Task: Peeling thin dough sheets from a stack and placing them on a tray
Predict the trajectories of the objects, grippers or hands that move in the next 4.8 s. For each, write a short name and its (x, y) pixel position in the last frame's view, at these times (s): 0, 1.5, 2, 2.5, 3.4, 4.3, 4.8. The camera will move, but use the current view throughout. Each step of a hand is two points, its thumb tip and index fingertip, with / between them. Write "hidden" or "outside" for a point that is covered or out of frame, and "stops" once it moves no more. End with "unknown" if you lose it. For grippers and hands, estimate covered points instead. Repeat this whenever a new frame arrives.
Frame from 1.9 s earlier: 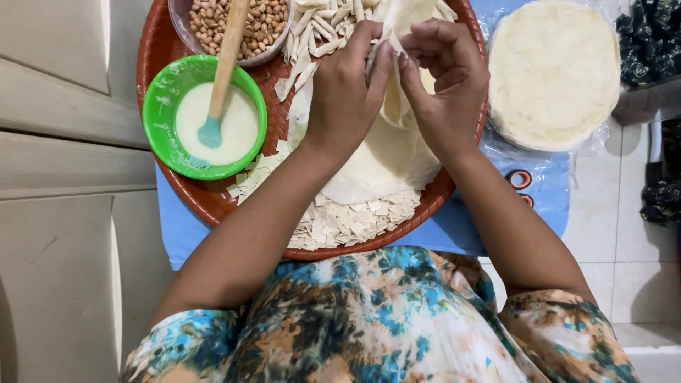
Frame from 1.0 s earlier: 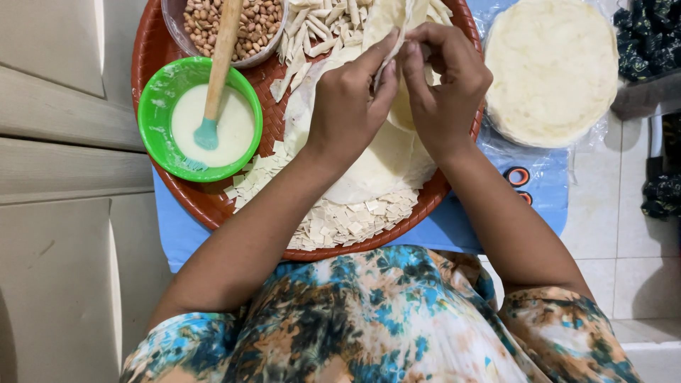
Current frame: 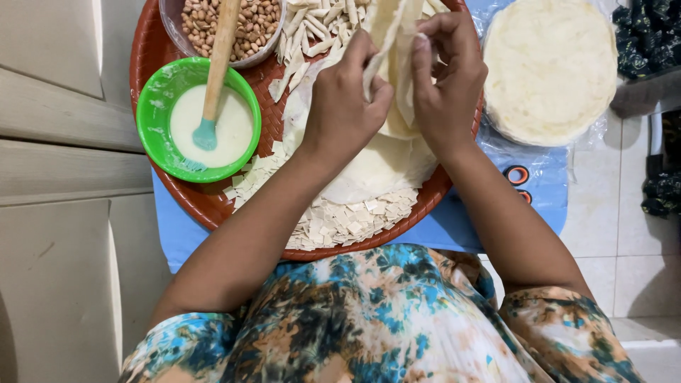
small stack of dough sheets: (396, 59) (397, 68) (397, 52) (401, 66) (396, 74) (402, 78) (397, 83)
single thin dough sheet: hidden hidden (420, 31) (424, 28) (431, 68) (444, 90) (452, 74)
left hand: (372, 82)/(373, 62) (368, 72)/(378, 32) (404, 82)/(386, 17) (388, 91)/(400, 68) (385, 85)/(389, 77) (393, 62)/(391, 44) (386, 58)/(386, 36)
right hand: (418, 39)/(421, 30) (445, 24)/outside (392, 56)/(417, 43) (416, 49)/(411, 37) (391, 45)/(409, 24) (440, 2)/outside outside

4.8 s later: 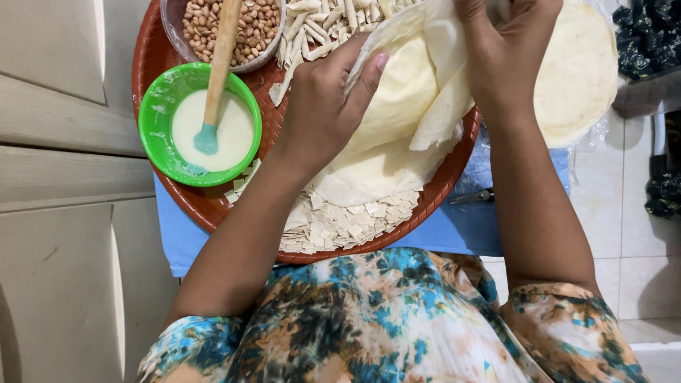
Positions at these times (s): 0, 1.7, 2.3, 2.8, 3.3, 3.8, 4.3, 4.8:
small stack of dough sheets: (392, 85) (391, 61) (349, 60) (277, 46) (274, 47) (252, 43) (289, 47) (272, 45)
single thin dough sheet: (447, 74) (517, 41) (482, 65) (422, 106) (386, 118) (383, 114) (400, 157) (400, 157)
left hand: (380, 60)/(379, 39) (340, 30)/(345, 24) (277, 15)/(280, 12) (199, 14)/outside (206, 11)/outside (183, 14)/outside (238, 12)/outside (201, 24)/outside
right hand: outside (653, 80)/(668, 72) unknown

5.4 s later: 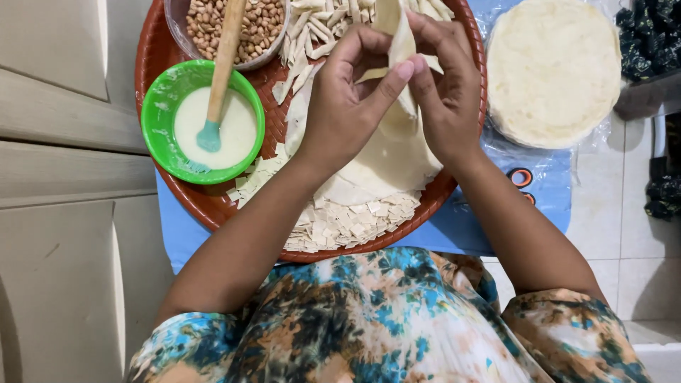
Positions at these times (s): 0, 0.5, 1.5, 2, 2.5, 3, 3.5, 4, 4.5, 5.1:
small stack of dough sheets: (400, 55) (403, 54) (404, 40) (413, 49) (400, 55) (403, 61) (409, 65) (409, 65) stops
left hand: (411, 73)/(399, 54) (405, 72)/(398, 63) (412, 95)/(409, 54) (403, 112)/(423, 48) (423, 84)/(403, 80) (411, 80)/(403, 74) (406, 81)/(406, 69) (406, 85)/(406, 73) (411, 89)/(405, 86) (402, 83)/(400, 72)
right hand: (408, 60)/(409, 16) (407, 82)/(417, 52) (441, 64)/(435, 56) (446, 63)/(447, 52) (420, 82)/(428, 71) (408, 88)/(424, 75) (421, 83)/(425, 78) (421, 79)/(425, 77) (417, 85)/(423, 72) (415, 79)/(420, 77)

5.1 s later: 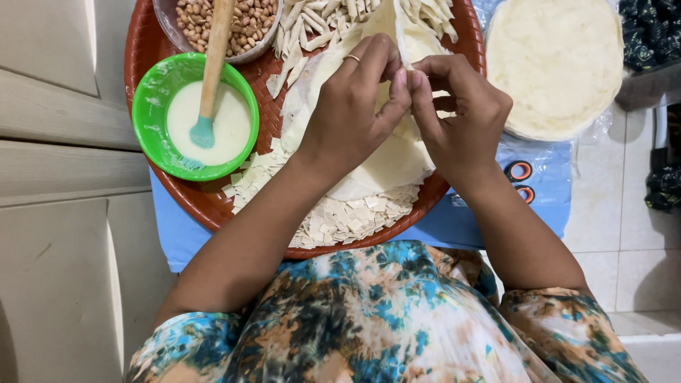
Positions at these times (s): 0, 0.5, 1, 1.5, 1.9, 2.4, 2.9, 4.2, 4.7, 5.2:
left hand: (400, 78)/(397, 66) (404, 81)/(400, 69) (400, 82)/(399, 70) (399, 82)/(396, 74) (396, 69)/(392, 62) (403, 78)/(402, 60) (398, 86)/(410, 53) (392, 78)/(393, 64) (403, 77)/(393, 68) (393, 66)/(390, 62)
right hand: (413, 74)/(418, 72) (416, 76)/(419, 65) (418, 75)/(423, 68) (421, 64)/(422, 66) (413, 71)/(413, 73) (419, 66)/(422, 60) (415, 72)/(421, 51) (407, 71)/(414, 58) (411, 66)/(414, 66) (414, 65)/(417, 70)

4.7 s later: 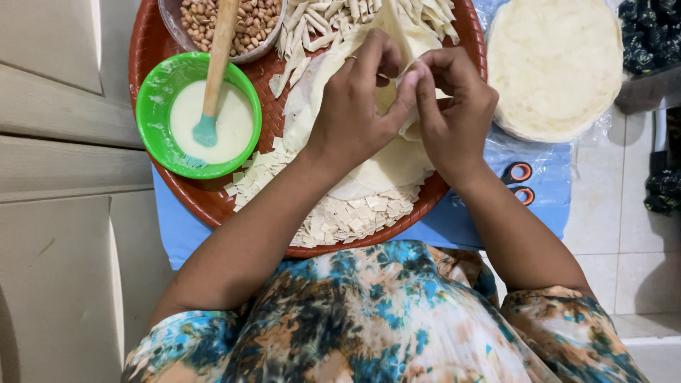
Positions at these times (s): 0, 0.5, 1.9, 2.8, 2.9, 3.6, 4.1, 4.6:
small stack of dough sheets: (402, 59) (406, 64) (405, 55) (405, 60) (404, 62) (405, 66) (404, 77) (411, 78)
left hand: (406, 77)/(396, 68) (396, 66)/(394, 63) (403, 79)/(406, 59) (397, 79)/(393, 72) (395, 78)/(391, 72) (397, 78)/(391, 71) (390, 63)/(388, 67) (393, 61)/(390, 69)
right hand: (414, 66)/(417, 66) (417, 66)/(420, 70) (416, 71)/(422, 46) (410, 71)/(412, 63) (413, 69)/(414, 63) (412, 66)/(414, 65) (414, 70)/(416, 66) (432, 57)/(429, 64)

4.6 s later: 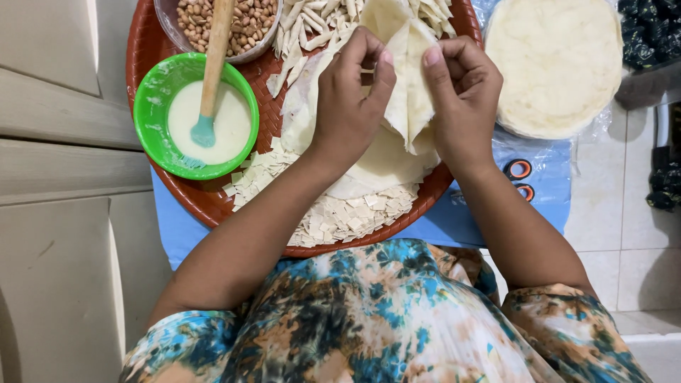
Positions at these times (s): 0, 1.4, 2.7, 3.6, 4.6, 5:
small stack of dough sheets: (406, 77) (404, 90) stops
left hand: (388, 60)/(385, 68) (396, 68)/(391, 67) (400, 71)/(400, 67) (389, 63)/(388, 65) (385, 49)/(386, 48) (398, 64)/(398, 62)
right hand: (427, 56)/(424, 62) (410, 68)/(410, 73) (414, 67)/(414, 53) (419, 67)/(418, 54) (448, 44)/(452, 44) (436, 68)/(448, 44)

